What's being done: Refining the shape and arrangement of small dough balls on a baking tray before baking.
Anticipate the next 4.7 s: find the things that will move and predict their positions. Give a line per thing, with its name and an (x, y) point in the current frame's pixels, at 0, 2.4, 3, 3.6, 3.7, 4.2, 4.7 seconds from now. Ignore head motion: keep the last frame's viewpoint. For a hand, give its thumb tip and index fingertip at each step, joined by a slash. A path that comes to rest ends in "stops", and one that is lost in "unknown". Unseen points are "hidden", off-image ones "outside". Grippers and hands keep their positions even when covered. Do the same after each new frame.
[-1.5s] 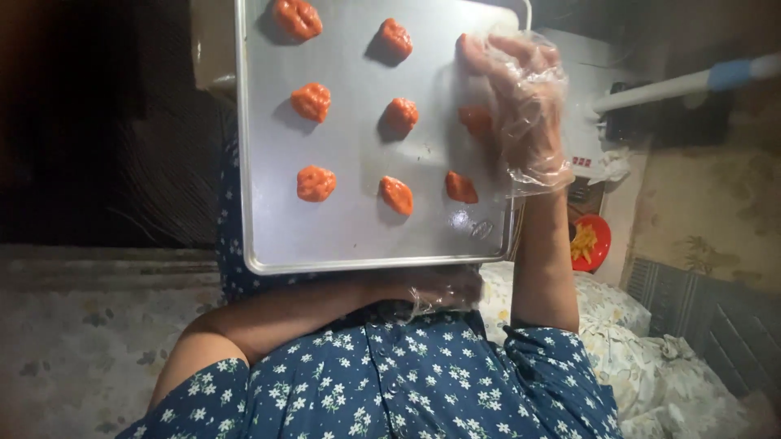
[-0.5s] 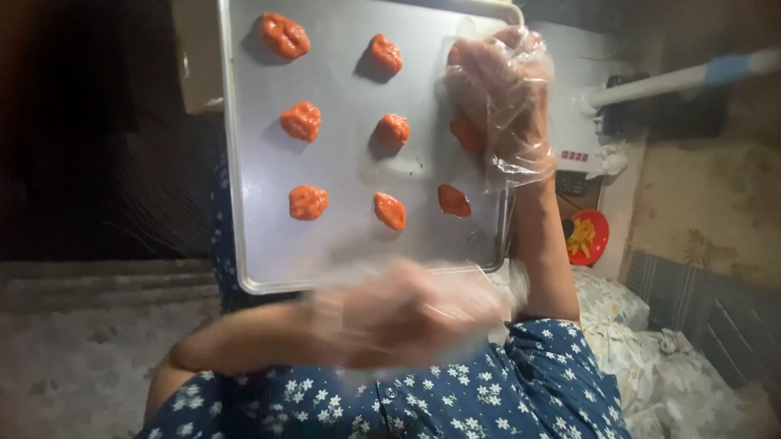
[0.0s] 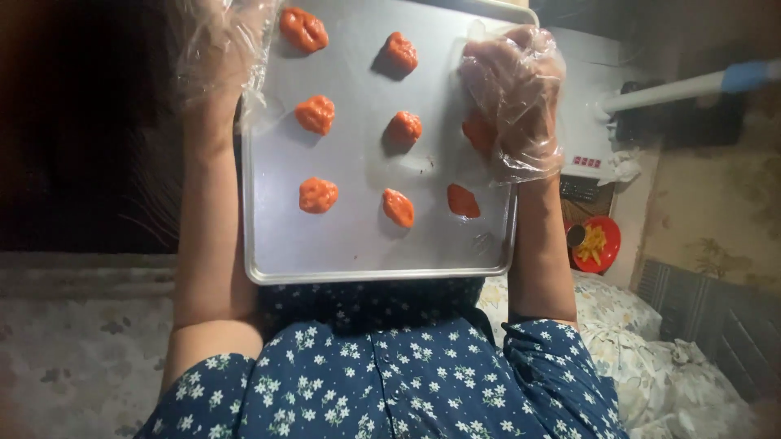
left hand: (235, 5)/outside (236, 18)/(266, 8) (248, 4)/outside outside outside outside outside
right hand: (487, 62)/(481, 71) (473, 72)/(489, 35) (468, 65)/(472, 38) (553, 96)/(573, 71) (554, 91)/(573, 78) (498, 55)/(499, 42) (460, 113)/(473, 46)

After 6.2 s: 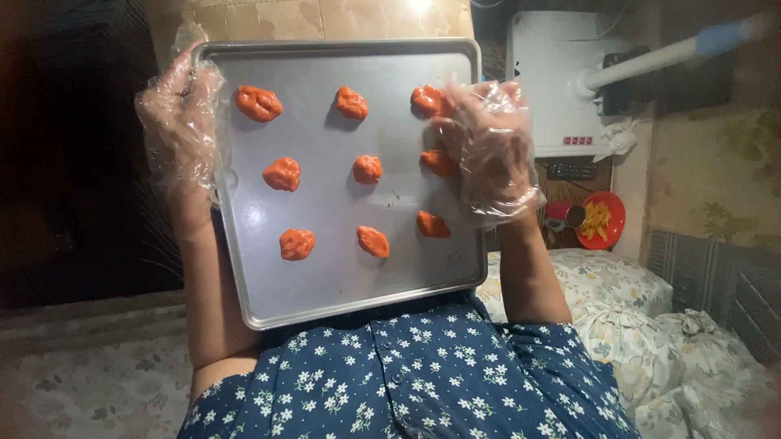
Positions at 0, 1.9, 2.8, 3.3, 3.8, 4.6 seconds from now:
left hand: (201, 84)/(220, 103) (205, 74)/(218, 48) (206, 76)/(214, 43) (205, 77)/(217, 49) (206, 74)/(212, 41) (204, 76)/(221, 61)
right hand: (465, 115)/(451, 93) (418, 71)/(407, 68) (436, 103)/(422, 90) (446, 122)/(447, 106) (432, 121)/(451, 87) (429, 71)/(426, 73)

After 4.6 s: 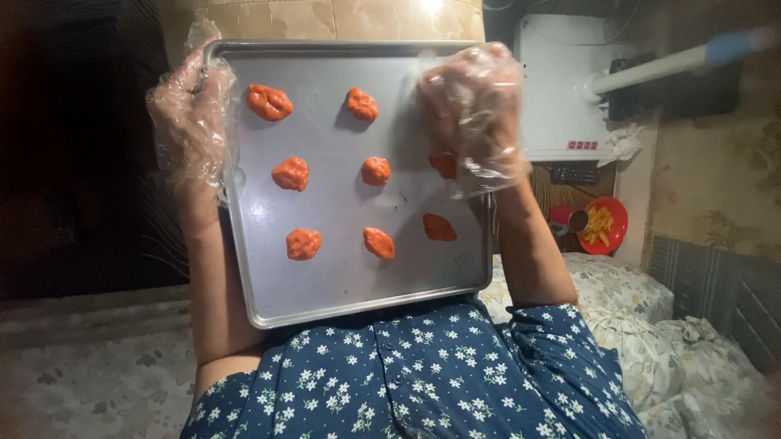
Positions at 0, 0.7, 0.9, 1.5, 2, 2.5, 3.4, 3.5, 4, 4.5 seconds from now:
left hand: (217, 74)/(234, 59) (216, 79)/(233, 81) (215, 76)/(233, 63) (218, 75)/(233, 59) (218, 74)/(232, 65) (216, 75)/(228, 62) (218, 72)/(234, 53) (216, 73)/(236, 58) (221, 74)/(229, 42) (219, 76)/(237, 64)
right hand: (442, 74)/(438, 76) (460, 83)/(431, 90) (440, 124)/(434, 93) (466, 96)/(436, 100) (456, 128)/(446, 106) (466, 82)/(436, 93) (424, 71)/(435, 91) (438, 83)/(458, 91) (465, 77)/(446, 95) (474, 115)/(434, 102)

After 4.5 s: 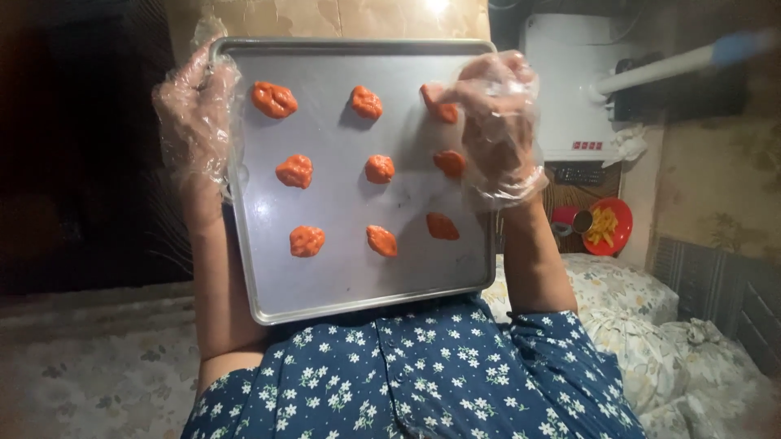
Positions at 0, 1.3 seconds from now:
left hand: (224, 73)/(241, 61) (224, 67)/(233, 46)

